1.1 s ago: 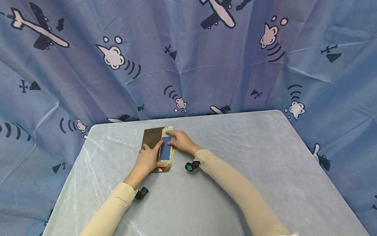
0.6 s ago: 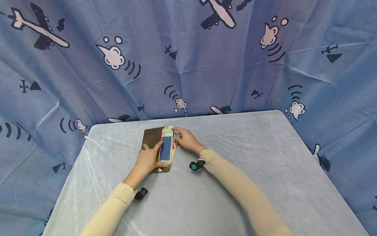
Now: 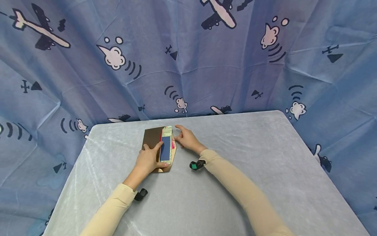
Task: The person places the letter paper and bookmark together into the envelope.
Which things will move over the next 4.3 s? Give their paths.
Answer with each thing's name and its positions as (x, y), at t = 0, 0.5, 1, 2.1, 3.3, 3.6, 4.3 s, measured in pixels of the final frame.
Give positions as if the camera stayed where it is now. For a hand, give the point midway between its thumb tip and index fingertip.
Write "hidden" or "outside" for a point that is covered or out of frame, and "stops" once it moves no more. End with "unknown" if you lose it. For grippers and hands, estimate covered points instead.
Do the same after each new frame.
right hand: (181, 132) (179, 134) (178, 137) (176, 138) (171, 138) stops

